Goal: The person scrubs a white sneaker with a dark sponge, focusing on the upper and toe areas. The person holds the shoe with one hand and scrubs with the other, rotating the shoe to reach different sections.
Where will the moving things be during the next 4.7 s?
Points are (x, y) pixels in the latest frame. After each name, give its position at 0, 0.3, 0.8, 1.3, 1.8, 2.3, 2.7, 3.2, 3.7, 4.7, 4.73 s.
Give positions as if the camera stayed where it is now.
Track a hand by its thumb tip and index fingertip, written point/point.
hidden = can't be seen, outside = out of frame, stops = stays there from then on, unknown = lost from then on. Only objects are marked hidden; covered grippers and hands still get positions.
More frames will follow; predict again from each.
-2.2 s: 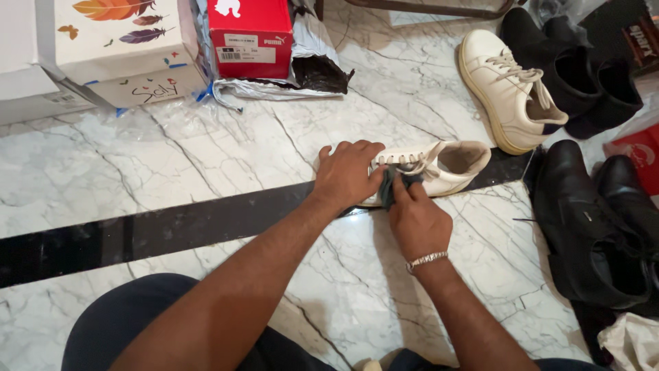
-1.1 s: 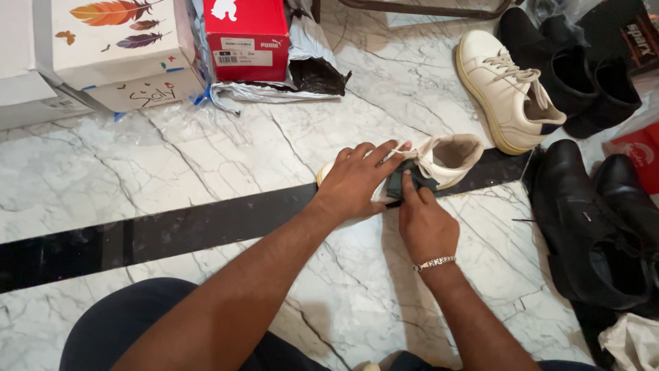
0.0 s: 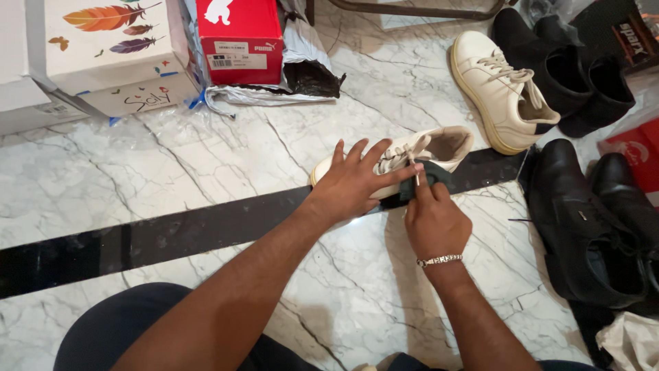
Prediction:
dark green scrub sponge: (427, 178) (428, 173) (421, 172) (416, 170) (401, 179) (418, 164) (415, 162) (422, 166) (413, 164) stops
left hand: (375, 202)/(419, 165) (376, 206)/(410, 163) (372, 203)/(406, 156) (382, 207)/(405, 146) (381, 207)/(405, 144) (375, 206)/(407, 146) (376, 208)/(407, 147) (373, 207)/(407, 149) (374, 204)/(405, 145) stops
right hand: (415, 199)/(419, 169) (420, 199)/(416, 165) (411, 196)/(410, 162) (409, 186)/(411, 158) (394, 197)/(395, 171) (415, 181)/(409, 160) (414, 180)/(405, 162) (414, 185)/(411, 164) (409, 181)/(402, 169) (409, 189)/(402, 167) (411, 188)/(404, 166)

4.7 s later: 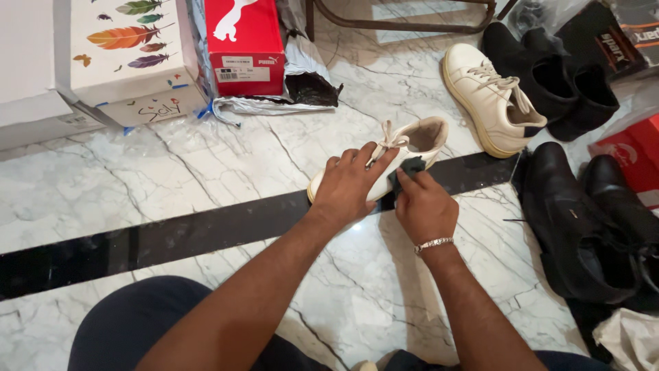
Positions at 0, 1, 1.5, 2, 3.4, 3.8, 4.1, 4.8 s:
white sneaker: (379, 165) (396, 167) (396, 169) (387, 179) (348, 204) (348, 197) (352, 180) (351, 181)
dark green scrub sponge: (408, 169) (431, 200) (417, 202) (425, 190) (447, 187) (432, 178) (438, 173) (420, 166)
left hand: (370, 207)/(395, 149) (349, 223)/(348, 164) (361, 224)/(355, 151) (404, 236)/(373, 213) (360, 232)/(352, 186) (357, 213)/(358, 177) (355, 189)/(372, 144) (363, 187)/(371, 141)
right hand: (406, 191)/(399, 171) (439, 200)/(439, 185) (427, 205)/(436, 183) (430, 188)/(433, 167) (433, 188)/(462, 163) (434, 179)/(435, 166) (445, 178)/(445, 156) (421, 183)/(422, 151)

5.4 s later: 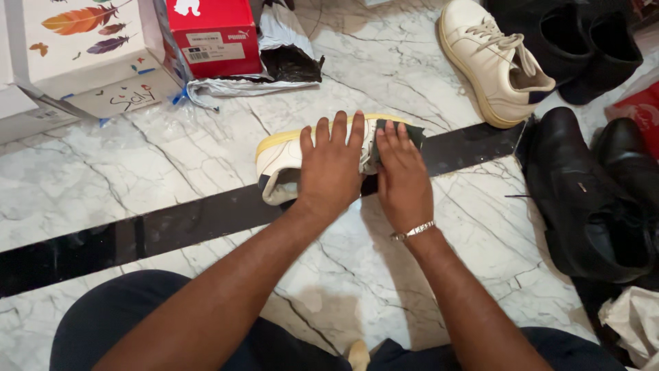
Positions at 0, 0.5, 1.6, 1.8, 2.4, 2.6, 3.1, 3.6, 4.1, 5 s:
dark green scrub sponge: (397, 140) (404, 139) (405, 131) (399, 132) (425, 136) (404, 130) (403, 133) (418, 135) stops
left hand: (355, 171)/(356, 112) (354, 169)/(357, 110) (356, 167)/(359, 110) (356, 160)/(360, 107) (357, 167)/(360, 111) (358, 157)/(363, 107) (354, 167)/(361, 110) (354, 166)/(360, 111) (356, 171)/(361, 111) (350, 160)/(356, 112)
right hand: (385, 167)/(381, 133) (398, 161)/(398, 128) (403, 152)/(408, 120) (387, 162)/(387, 126) (417, 147)/(431, 124) (383, 163)/(390, 128) (401, 155)/(406, 122) (413, 150)/(427, 126) (413, 151)/(427, 131) (412, 151)/(426, 138)

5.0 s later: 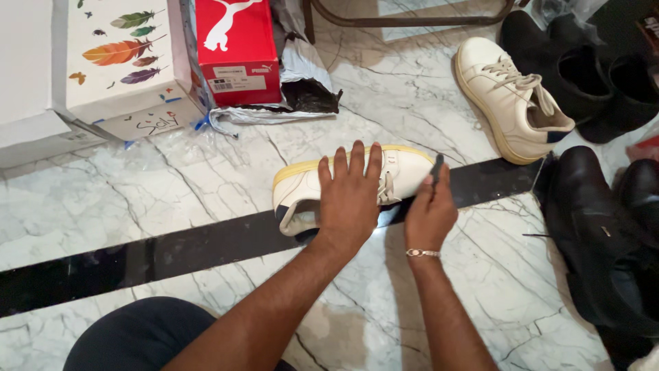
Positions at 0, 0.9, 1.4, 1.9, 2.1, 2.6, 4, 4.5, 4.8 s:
white sneaker: (353, 185) (349, 185) (350, 183) (331, 195) (330, 193) (328, 194) (333, 199) stops
dark green scrub sponge: (438, 169) (421, 161) (405, 163) (396, 164) (400, 175) (399, 169) (403, 173) (404, 181) (406, 181)
left hand: (364, 191)/(371, 144) (369, 195)/(370, 140) (365, 191)/(370, 141) (354, 228)/(349, 167) (346, 213)/(351, 170) (347, 215)/(348, 172) (350, 218)/(347, 175) (350, 218)/(348, 178) (352, 214)/(347, 175)
right hand: (428, 183)/(441, 169) (412, 177)/(423, 148) (385, 185)/(391, 155) (396, 169)/(400, 153) (399, 188)/(405, 184) (397, 177)/(403, 163) (405, 186)/(407, 173) (400, 191)/(404, 192) (404, 182)/(406, 184)

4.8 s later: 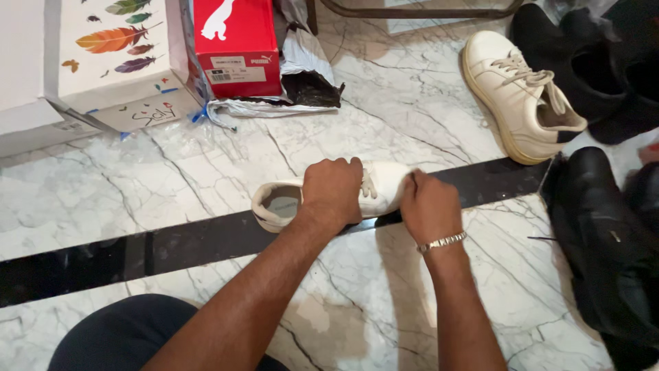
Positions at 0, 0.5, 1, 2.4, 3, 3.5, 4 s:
dark green scrub sponge: (411, 178) (432, 154) (404, 161) (413, 170) (395, 164) (415, 174) (404, 177)
right hand: (409, 180)/(410, 181) (437, 161)/(436, 153) (398, 168)/(403, 153) (410, 183)/(416, 189) (391, 166)/(397, 146) (406, 182)/(418, 182) (387, 172)/(408, 163)

